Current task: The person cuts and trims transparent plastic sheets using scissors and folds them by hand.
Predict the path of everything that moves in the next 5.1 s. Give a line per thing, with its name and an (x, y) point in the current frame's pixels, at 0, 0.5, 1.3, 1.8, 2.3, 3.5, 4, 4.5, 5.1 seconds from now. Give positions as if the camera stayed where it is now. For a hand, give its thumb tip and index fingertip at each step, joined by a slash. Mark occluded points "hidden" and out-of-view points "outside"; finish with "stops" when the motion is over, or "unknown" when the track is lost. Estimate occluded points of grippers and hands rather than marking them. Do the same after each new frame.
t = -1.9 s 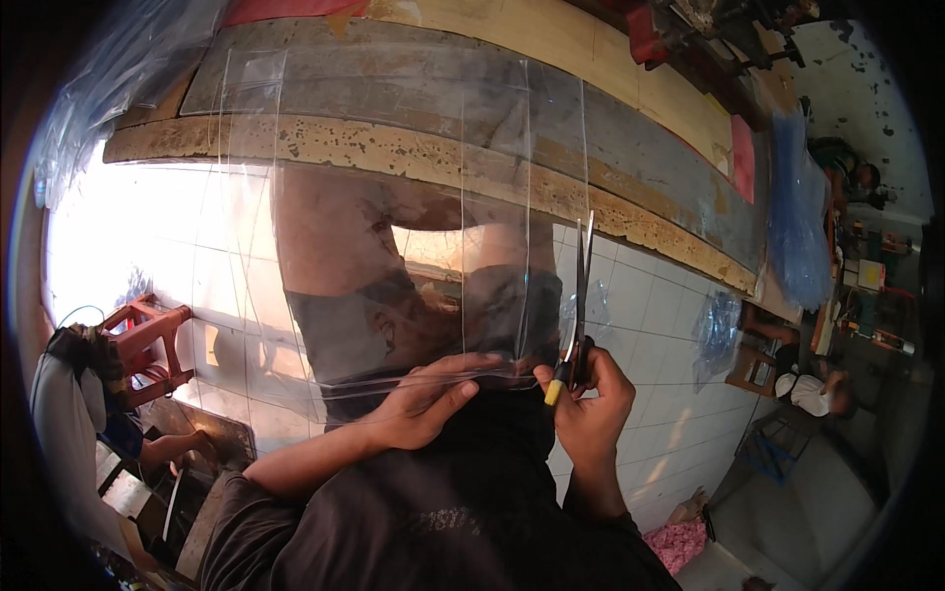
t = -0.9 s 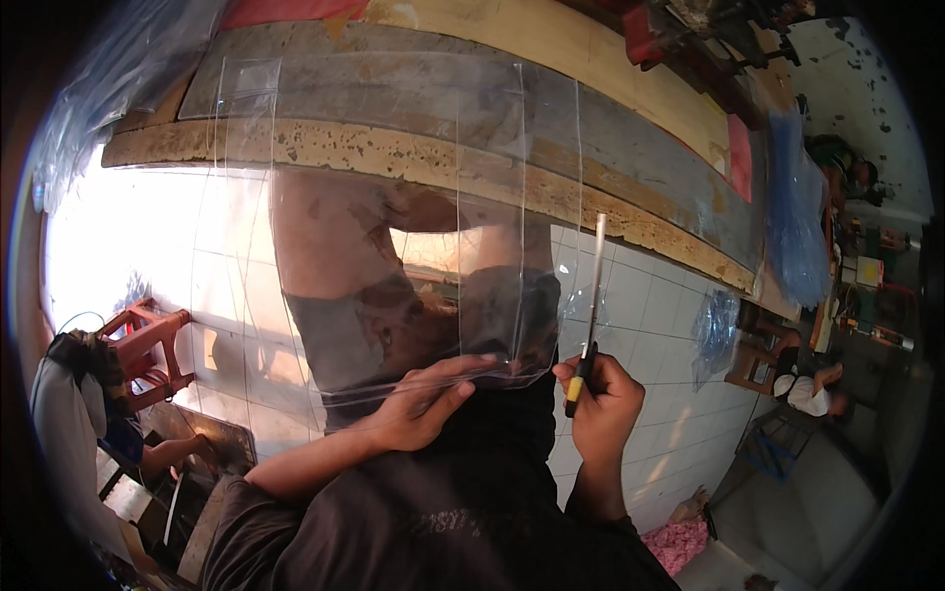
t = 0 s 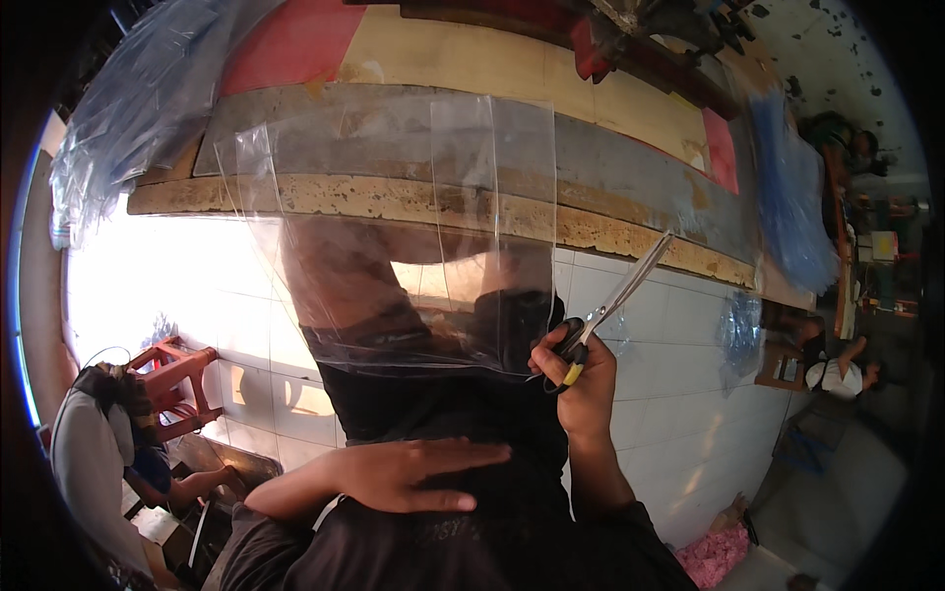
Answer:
black-handled scissors with yellow band: (595, 319) (622, 318) (693, 295) (721, 294) (726, 247) (715, 220) (737, 232) (711, 225) (648, 323)
transparent plastic sleeve: (411, 236) (411, 247) (484, 258) (498, 288) (472, 237) (436, 246) (450, 264) (448, 362) (445, 318)
left hand: (471, 500)/(500, 446) (483, 280)/(493, 195) (458, 266)/(441, 199) (493, 222)/(484, 206) (450, 132)/(429, 144) (435, 138)/(441, 97) (489, 165)/(504, 94) (542, 207)/(561, 108) (388, 222)/(405, 141)
right hand: (536, 352)/(550, 340) (547, 349)/(563, 327) (627, 275)/(657, 266) (647, 268)/(679, 259) (704, 269)/(732, 267) (694, 247)/(727, 241) (680, 266)/(741, 206) (657, 310)/(678, 231) (590, 405)/(620, 319)

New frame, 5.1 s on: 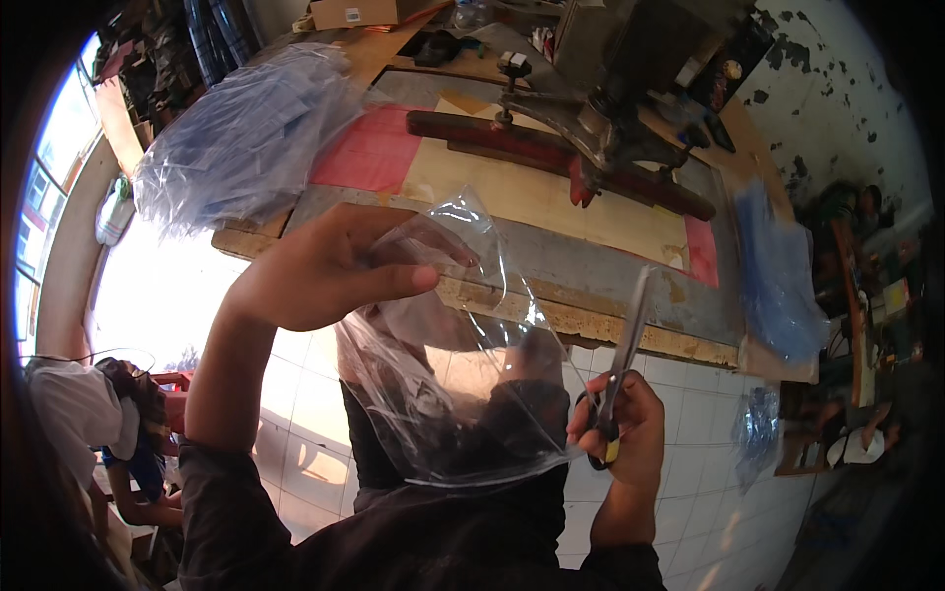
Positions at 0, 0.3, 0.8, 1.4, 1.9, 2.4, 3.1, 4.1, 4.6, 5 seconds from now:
black-handled scissors with yellow band: (613, 384) (579, 410) (586, 373) (577, 418) (577, 420) (570, 416) (570, 407) (566, 400) stops
transparent plastic sleeve: (458, 362) (464, 389) (442, 407) (448, 425) (446, 430) (444, 424) (444, 420) (441, 411) stops
left hand: (431, 290)/(443, 249) (379, 325)/(426, 290) (306, 411)/(454, 385) (348, 390)/(442, 394) unknown
right hand: (565, 447)/(592, 383) (565, 462)/(594, 402) (574, 423)/(585, 380) (566, 458)/(596, 384) (569, 447)/(598, 385) (563, 438)/(590, 377) (565, 422)/(586, 378) (567, 417)/(588, 372) stops

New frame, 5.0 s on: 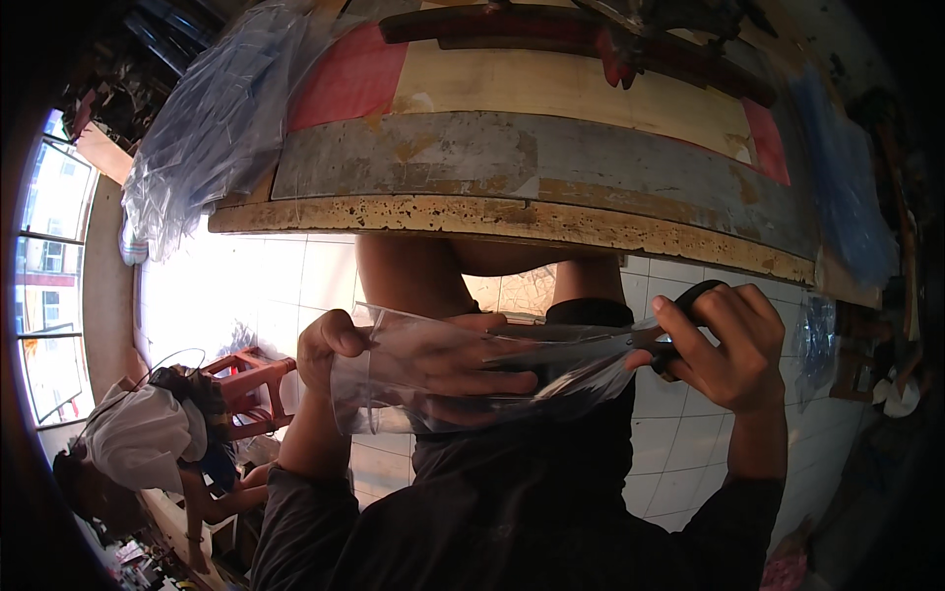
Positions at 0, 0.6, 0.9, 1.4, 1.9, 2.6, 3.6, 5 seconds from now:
black-handled scissors with yellow band: (635, 338) (637, 337) (639, 337) (633, 341) (629, 343) (627, 343) (620, 345) (734, 256)
transparent plastic sleeve: (480, 371) (479, 370) (480, 370) (478, 370) (479, 376) (480, 378) (480, 378) (495, 343)
right hand: (640, 356)/(658, 304) (650, 351)/(663, 301) (651, 348)/(666, 301) (665, 348)/(665, 303) (642, 359)/(661, 306) (638, 360)/(655, 305) (636, 357)/(656, 307) (682, 319)/(698, 265)

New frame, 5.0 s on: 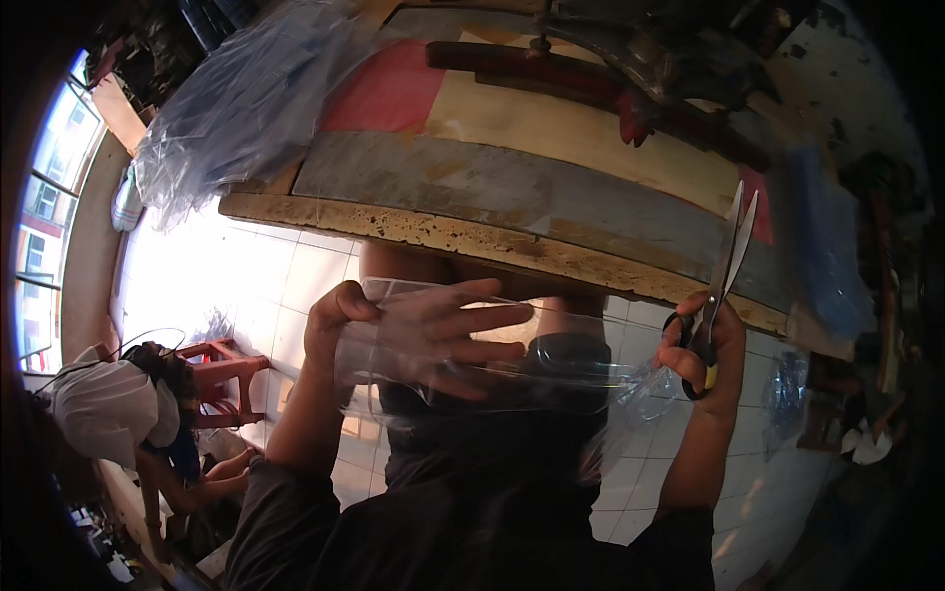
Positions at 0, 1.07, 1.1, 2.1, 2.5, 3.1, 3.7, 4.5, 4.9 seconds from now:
black-handled scissors with yellow band: (713, 303) (702, 239) (704, 240) (694, 233) stops
transparent plastic sleeve: (495, 359) (477, 333) (478, 332) (513, 336) (521, 329) (505, 326) (896, 222) (837, 250) (843, 249)
left hand: (354, 300)/(418, 288) (325, 301)/(405, 281) (319, 303)/(397, 282) (372, 317)/(384, 297) (364, 314)/(365, 305) (376, 264)/(380, 246) (448, 196)/(456, 172) (447, 200)/(457, 188) (450, 201)/(461, 189)
right hand: (662, 354)/(680, 309) (711, 279)/(734, 230) (713, 280)/(732, 233) (702, 346)/(718, 301) (713, 348)/(709, 329) (683, 348)/(679, 329) (912, 327)/(911, 318) (875, 304)/(873, 301) (887, 276)/(897, 285)

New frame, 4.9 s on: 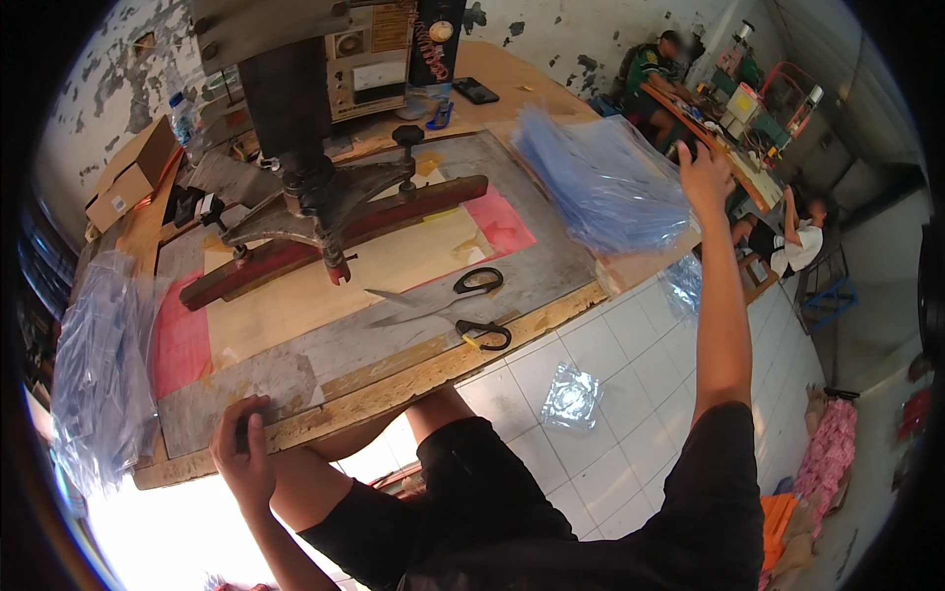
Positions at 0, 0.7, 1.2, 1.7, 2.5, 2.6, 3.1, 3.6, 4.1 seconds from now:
transparent plastic sleeve: (610, 180) (610, 180) (610, 180) (597, 179) stops
left hand: (252, 416)/(254, 403) (589, 251)/(586, 211) (613, 238)/(604, 226) (606, 227)/(589, 200) (626, 240)/(593, 197) (626, 241)/(594, 197) (627, 241)/(596, 198) (621, 238)/(598, 200) (590, 263)/(576, 216)
right hand: (676, 147)/(694, 142) (630, 207)/(633, 182) (602, 206)/(630, 182) (627, 198)/(631, 185) (630, 195)/(646, 181) stops

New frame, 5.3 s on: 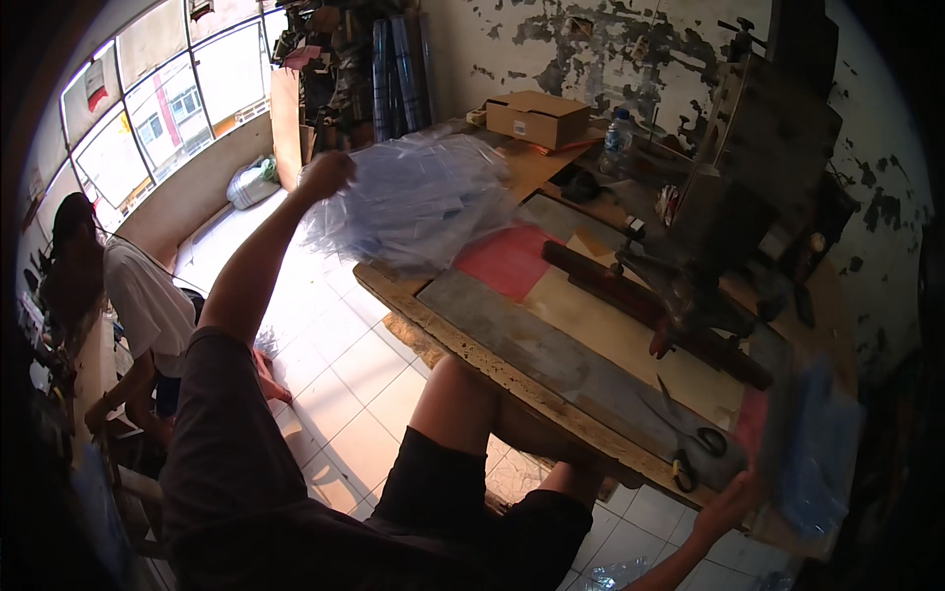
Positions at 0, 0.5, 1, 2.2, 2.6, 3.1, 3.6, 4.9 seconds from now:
transparent plastic sleeve: (406, 180) (383, 157) (448, 166) (567, 357) (561, 359) (560, 368) (567, 378) (556, 341)
left hand: (344, 162)/(344, 168) (337, 112)/(338, 110) (329, 55)/(343, 55) (499, 301)/(486, 291) (498, 301)/(472, 299) (490, 299)/(474, 297) (495, 301)/(472, 302) (437, 261)/(452, 263)
right hand: (746, 472)/(750, 456) (745, 465)/(743, 456) (688, 500)/(716, 442) (649, 419)/(664, 407) (648, 419)/(663, 407) (631, 430)/(650, 411) (640, 428)/(656, 421) (642, 418)/(632, 414)

